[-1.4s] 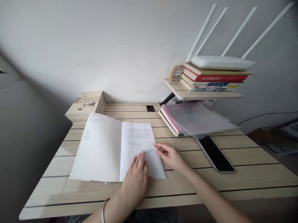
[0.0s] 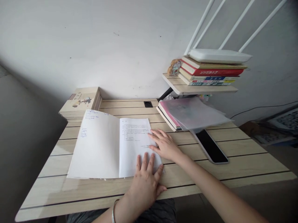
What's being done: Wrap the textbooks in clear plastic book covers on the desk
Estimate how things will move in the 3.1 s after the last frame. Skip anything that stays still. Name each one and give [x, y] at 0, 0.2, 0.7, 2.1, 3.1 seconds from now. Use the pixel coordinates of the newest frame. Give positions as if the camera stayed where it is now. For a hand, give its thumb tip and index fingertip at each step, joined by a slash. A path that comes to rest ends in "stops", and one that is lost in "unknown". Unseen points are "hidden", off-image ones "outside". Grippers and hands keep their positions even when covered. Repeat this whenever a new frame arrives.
left hand: [164, 188]/[164, 165] [164, 189]/[164, 165] [164, 190]/[164, 165] [153, 171]/[156, 162] [158, 172]/[162, 172]
right hand: [150, 146]/[147, 135] [147, 137]/[145, 128] [142, 117]/[145, 112] [161, 163]/[161, 163] [162, 162]/[165, 162]

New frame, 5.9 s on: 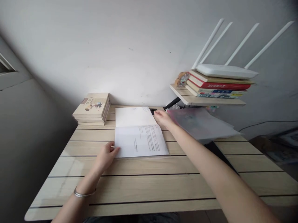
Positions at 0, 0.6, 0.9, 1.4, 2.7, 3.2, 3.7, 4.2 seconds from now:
left hand: [121, 147]/[119, 146] [125, 152]/[120, 144] [126, 150]/[121, 142] [126, 150]/[120, 144] [123, 152]/[121, 147] [123, 148]/[121, 146] [124, 148]/[125, 144] [124, 150]/[125, 145]
right hand: [153, 113]/[153, 115] [171, 150]/[171, 150] [173, 143]/[172, 144] [171, 145]/[172, 149] [128, 155]/[128, 158] [127, 156]/[127, 158] [127, 151]/[130, 155] [127, 148]/[130, 153]

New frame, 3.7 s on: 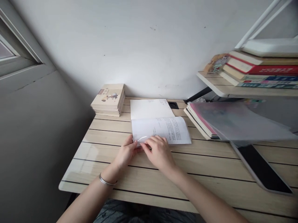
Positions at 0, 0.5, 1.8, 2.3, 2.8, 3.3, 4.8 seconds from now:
left hand: [140, 140]/[140, 136] [141, 142]/[141, 138] [144, 142]/[139, 138] [144, 143]/[136, 138] [143, 144]/[136, 137] [143, 143]/[135, 137] [158, 170]/[155, 151]
right hand: [142, 143]/[146, 148] [142, 141]/[146, 146] [152, 141]/[153, 145] [156, 144]/[158, 148] [159, 148]/[152, 143] [157, 147]/[155, 149] [154, 145]/[150, 144]

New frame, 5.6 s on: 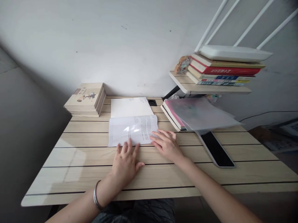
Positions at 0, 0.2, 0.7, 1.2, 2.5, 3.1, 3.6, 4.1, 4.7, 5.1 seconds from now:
left hand: [142, 162]/[138, 144] [149, 163]/[140, 144] [159, 160]/[148, 145] [163, 162]/[155, 140] [169, 158]/[160, 138] [171, 157]/[161, 138] [169, 157]/[158, 137] [151, 159]/[146, 141] [122, 154]/[127, 144] [117, 148]/[123, 141]
right hand: [153, 141]/[150, 139] [152, 141]/[149, 139] [156, 141]/[152, 139] [161, 138]/[159, 137] [163, 137]/[161, 139] [169, 144]/[163, 141] [166, 144]/[160, 139] [154, 148]/[149, 141] [153, 147]/[146, 142] [158, 145]/[150, 142]

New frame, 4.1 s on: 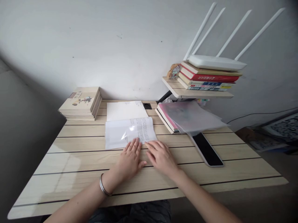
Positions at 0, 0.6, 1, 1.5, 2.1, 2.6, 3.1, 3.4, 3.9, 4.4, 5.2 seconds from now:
blue math textbook in clear plastic cover: [129, 123] [129, 122] [129, 124] [129, 125] [130, 122] [130, 131] [130, 134] [129, 135] [130, 134] [126, 130] [136, 110]
left hand: [147, 162]/[142, 143] [118, 157]/[123, 147] [113, 151]/[119, 144] [112, 150]/[109, 137] [101, 137]/[107, 135] [99, 118]/[100, 119] [115, 126]/[114, 118] [124, 129]/[121, 120] [126, 132]/[123, 121] [128, 145]/[133, 137] [115, 115]/[116, 118]
right hand: [150, 150]/[145, 144] [148, 149]/[142, 145] [153, 147]/[145, 144] [160, 142]/[159, 131] [163, 134]/[159, 131] [156, 113]/[158, 116] [137, 117]/[137, 113] [125, 124]/[126, 117] [135, 120]/[136, 114] [147, 131]/[142, 129] [147, 122]/[143, 115]

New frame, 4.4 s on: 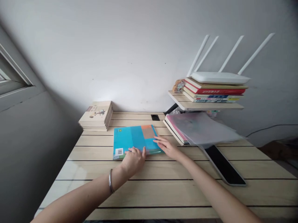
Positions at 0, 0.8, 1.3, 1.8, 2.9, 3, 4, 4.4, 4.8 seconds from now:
blue math textbook in clear plastic cover: [136, 141] [146, 122] [136, 144] stops
left hand: [138, 156]/[143, 148] [129, 127]/[129, 129] [124, 137]/[126, 142] [121, 138]/[116, 136] [134, 141]/[130, 132] [135, 143]/[133, 135] [148, 180]/[147, 164] [124, 182]/[123, 162] [138, 175]/[141, 162]
right hand: [157, 143]/[152, 140] [157, 134]/[153, 127] [148, 138]/[149, 139] [149, 138]/[149, 139] [148, 141]/[145, 133] [148, 143]/[146, 134] [150, 162]/[157, 153] [165, 164]/[165, 157] [158, 162]/[157, 158]

